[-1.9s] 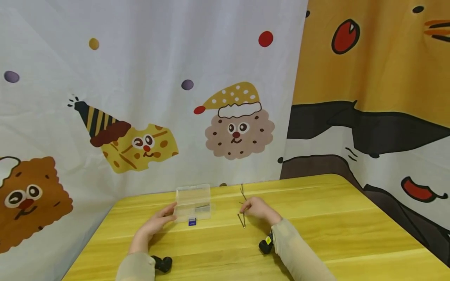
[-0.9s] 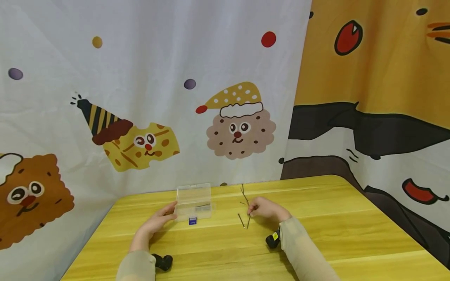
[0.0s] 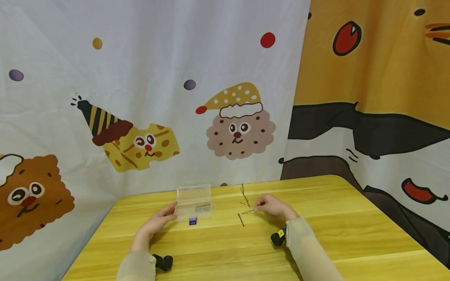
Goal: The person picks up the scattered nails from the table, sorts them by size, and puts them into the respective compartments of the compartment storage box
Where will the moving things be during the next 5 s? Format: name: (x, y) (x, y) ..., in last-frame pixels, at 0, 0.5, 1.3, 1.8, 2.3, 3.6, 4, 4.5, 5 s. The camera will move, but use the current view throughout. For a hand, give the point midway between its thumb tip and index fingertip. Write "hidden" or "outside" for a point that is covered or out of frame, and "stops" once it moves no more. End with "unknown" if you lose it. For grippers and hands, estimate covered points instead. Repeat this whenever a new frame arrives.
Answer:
long dark nail: (247, 212) (248, 213) (249, 208) (248, 196) (242, 193) (213, 199) (209, 202) (206, 204) (202, 206)
right hand: (256, 211) (256, 216) (258, 208) (260, 197) (255, 192) (221, 198) (217, 201) (211, 202) (207, 201)

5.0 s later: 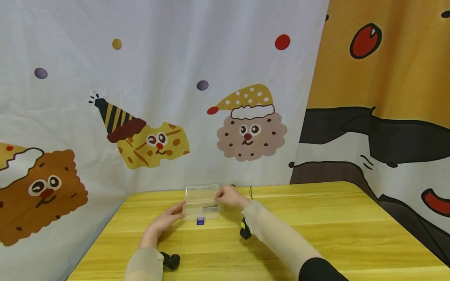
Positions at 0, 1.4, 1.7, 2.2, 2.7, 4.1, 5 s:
long dark nail: (249, 223) (249, 223) (250, 222) (250, 223) (251, 224) (241, 216) (236, 200)
right hand: (216, 201) (248, 217) (248, 218) (248, 219) (249, 219) (249, 217) (244, 200)

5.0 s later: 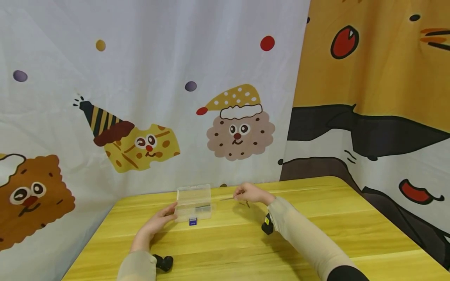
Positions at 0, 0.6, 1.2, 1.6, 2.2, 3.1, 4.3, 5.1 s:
long dark nail: (227, 199) (224, 197) (214, 199) (209, 199) (203, 203) (201, 207) hidden hidden
right hand: (235, 199) (231, 197) (222, 199) (216, 198) (210, 202) (207, 205) (212, 198) (239, 193)

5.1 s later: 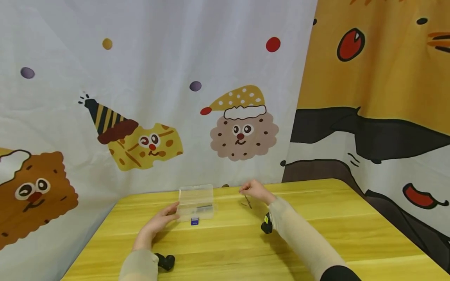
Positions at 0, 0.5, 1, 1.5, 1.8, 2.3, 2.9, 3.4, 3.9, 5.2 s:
long dark nail: (247, 200) (247, 200) (248, 200) (247, 199) (247, 197) (246, 196) (245, 196) (244, 198) (245, 196) (229, 191)
right hand: (242, 193) (250, 197) (249, 200) (250, 201) (251, 200) (251, 200) (250, 201) (252, 200) (252, 198) (236, 191)

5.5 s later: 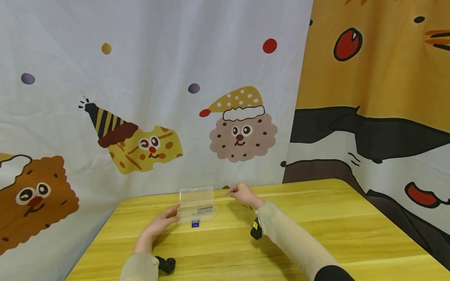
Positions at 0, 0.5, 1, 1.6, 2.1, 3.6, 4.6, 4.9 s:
long dark nail: (222, 196) (213, 197) (209, 199) (204, 204) (203, 206) hidden hidden hidden
right hand: (229, 195) (220, 197) (215, 197) (210, 202) (208, 204) (218, 192) (241, 186) (246, 185)

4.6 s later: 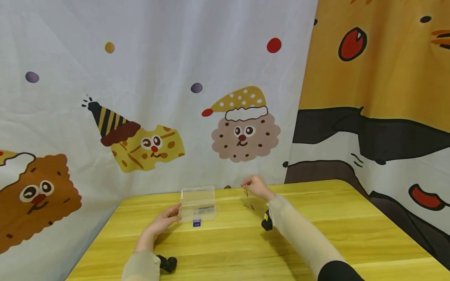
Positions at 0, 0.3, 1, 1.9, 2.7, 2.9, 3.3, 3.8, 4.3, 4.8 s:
long dark nail: (247, 192) (247, 192) (247, 192) (248, 192) (252, 196) (253, 197) (253, 198) (252, 197) (245, 194) (236, 196)
right hand: (243, 187) (248, 185) (251, 186) (249, 190) (257, 195) (258, 196) (259, 197) (259, 198) (252, 195) (243, 196)

